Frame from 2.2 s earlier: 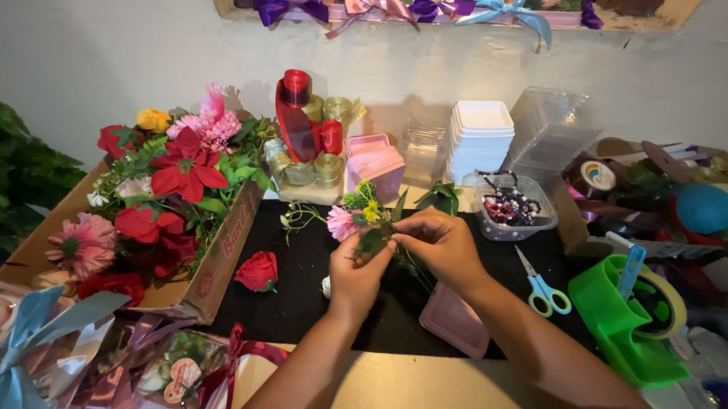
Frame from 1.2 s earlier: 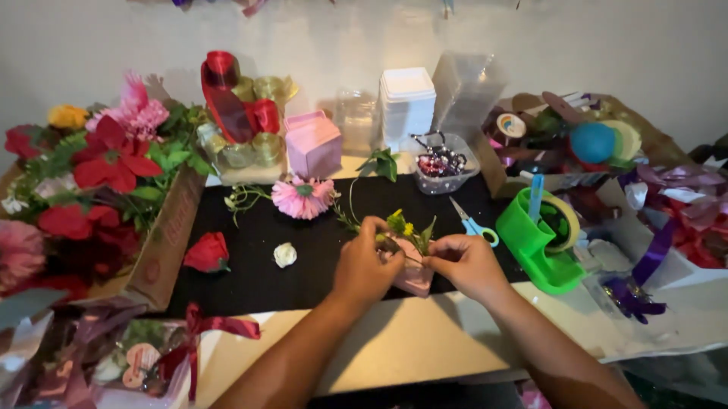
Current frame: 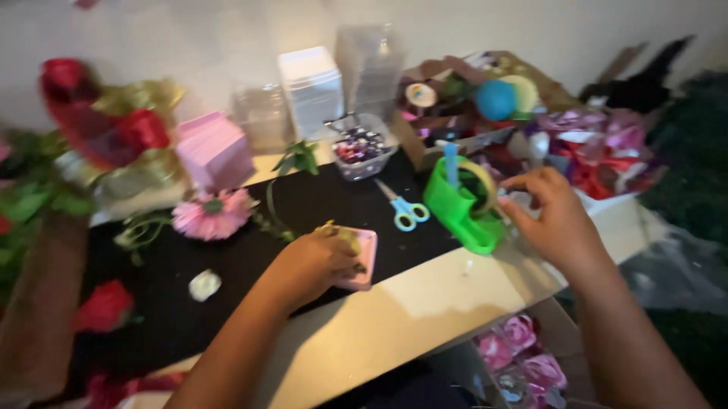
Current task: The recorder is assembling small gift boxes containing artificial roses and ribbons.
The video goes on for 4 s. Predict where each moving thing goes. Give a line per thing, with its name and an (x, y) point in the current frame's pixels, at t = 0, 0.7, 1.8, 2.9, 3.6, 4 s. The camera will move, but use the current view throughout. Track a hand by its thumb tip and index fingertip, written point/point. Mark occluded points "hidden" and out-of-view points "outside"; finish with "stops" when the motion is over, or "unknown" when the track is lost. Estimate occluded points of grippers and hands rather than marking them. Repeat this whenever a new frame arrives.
right hand: (501, 205)/(507, 186) (522, 210)/(516, 220) (525, 235)/(530, 241) (374, 268)/(368, 263) (367, 274)/(352, 271) (358, 269)/(332, 239)

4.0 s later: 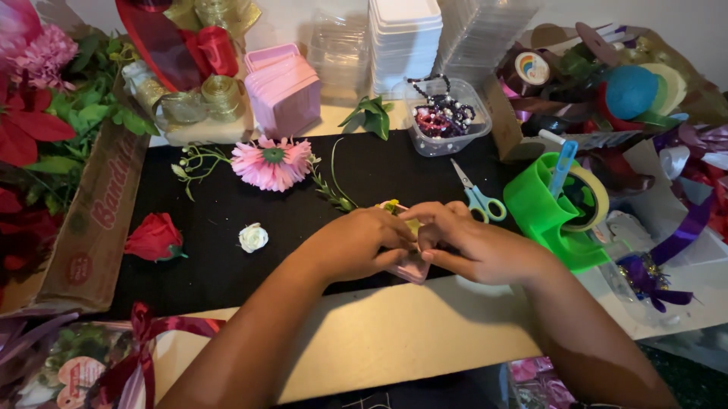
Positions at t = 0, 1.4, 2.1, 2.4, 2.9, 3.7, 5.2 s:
left hand: (400, 259)/(410, 253) (411, 260)/(408, 252) (401, 256)/(411, 251) (404, 263)/(409, 251) (406, 261)/(407, 251) (408, 260)/(411, 249) (436, 276)/(449, 253)
right hand: (426, 257)/(405, 218) (421, 258)/(429, 250) (417, 267)/(423, 256) (414, 267)/(421, 257) (419, 263)/(429, 250) (426, 252)/(435, 246) (431, 304)/(414, 285)

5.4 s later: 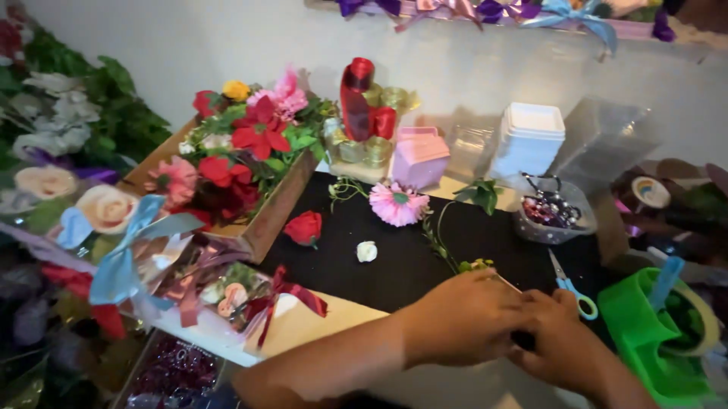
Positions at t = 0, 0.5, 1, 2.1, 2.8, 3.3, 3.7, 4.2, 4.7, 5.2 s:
green sprig with yellow flowers: (475, 267) (482, 287) stops
pink square box base: (500, 287) (486, 304) (481, 317) (486, 310) (488, 309) (490, 308) (489, 308) (490, 311) (496, 315) (499, 319)
red artificial rose: (304, 228) (304, 228) (304, 228) (506, 301) (519, 296) (505, 292) (505, 296) (509, 295) (516, 297) (521, 292)
left hand: (512, 352)/(530, 329) (457, 369)/(466, 332) (454, 370)/(465, 335) (459, 366)/(469, 319) (464, 365)/(479, 326) (465, 365)/(479, 325) (466, 365)/(478, 325) (461, 350)/(465, 317) (461, 355)/(465, 321) (454, 349)/(453, 323)
right hand: (512, 354)/(499, 332) (513, 351)/(502, 331) (355, 251)/(345, 223) (526, 325)/(529, 315) (528, 312)/(541, 314) (516, 309)/(535, 291) (519, 305)/(527, 287) (526, 305)/(534, 279) (513, 339)/(531, 261) (523, 333)/(550, 255)

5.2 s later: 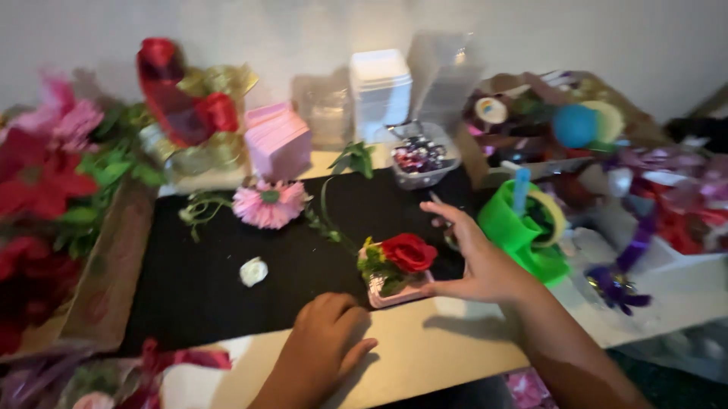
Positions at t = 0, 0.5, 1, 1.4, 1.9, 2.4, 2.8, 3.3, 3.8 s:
pink heart-shaped tag: hidden hidden hidden (646, 224) (410, 271) (396, 277) (395, 276) (400, 280) (400, 280)
right hand: (427, 299)/(426, 211) (680, 257)/(700, 245) (608, 275)/(605, 258) (657, 244)/(665, 232) (431, 275)/(430, 269) (410, 278)/(410, 268) (408, 282)/(414, 270) (354, 144)/(349, 126) (321, 83)/(321, 77)

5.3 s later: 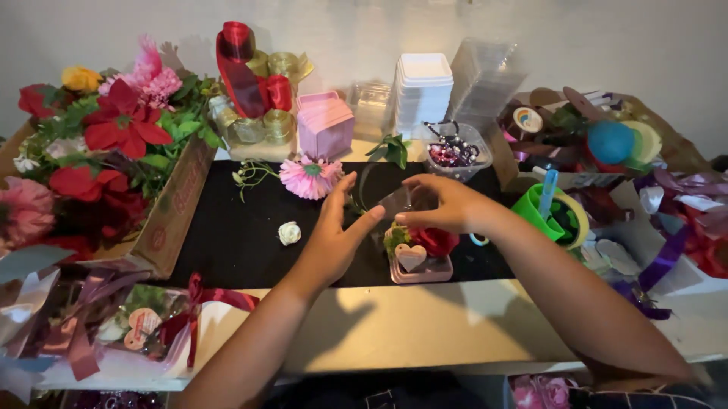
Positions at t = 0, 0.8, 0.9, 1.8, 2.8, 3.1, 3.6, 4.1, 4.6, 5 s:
clear plastic box lid: (400, 211) (411, 227) (412, 226) (411, 220) (415, 228) (415, 230) (416, 231) stops
left hand: (378, 214)/(351, 173) (408, 258)/(390, 204) (409, 259)/(391, 205) (410, 247)/(389, 201) (414, 262)/(398, 205) (411, 263)/(399, 205) (410, 266)/(402, 206) stops
right hand: (404, 217)/(404, 184) (457, 241)/(446, 219) (454, 241)/(445, 224) (447, 243)/(437, 232) (460, 227)/(448, 221) (461, 235)/(446, 218) (457, 232)/(447, 207) (460, 238)/(446, 201) (454, 246)/(441, 200) (450, 236)/(447, 197)

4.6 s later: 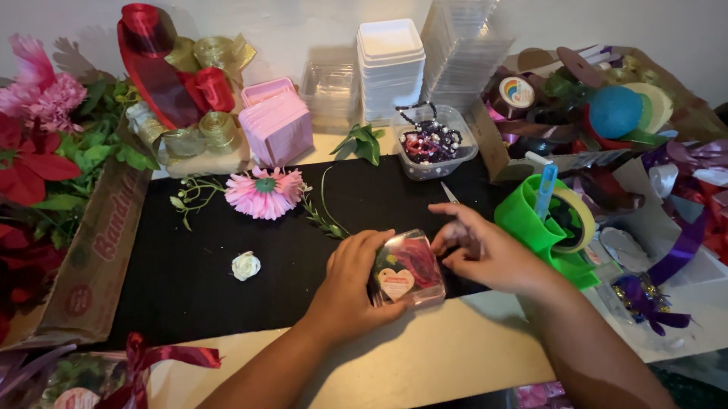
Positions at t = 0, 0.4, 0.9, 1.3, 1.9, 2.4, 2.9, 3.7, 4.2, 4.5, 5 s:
left hand: (404, 304)/(388, 235) (405, 304)/(391, 234) (406, 303)/(392, 234) (404, 308)/(395, 234) (406, 307)/(394, 235) (406, 309)/(393, 235) (405, 309)/(394, 236) (406, 304)/(390, 234) (406, 302)/(392, 230) (408, 300)/(395, 228) (397, 312)/(370, 217)
right hand: (451, 268)/(431, 213) (446, 253)/(439, 205) (439, 259)/(437, 211) (439, 314)/(419, 219) (444, 299)/(430, 206) (457, 260)/(449, 189) (443, 243)/(445, 190) (447, 244)/(445, 191) (450, 273)/(424, 210) (430, 303)/(407, 224) (433, 304)/(410, 223)

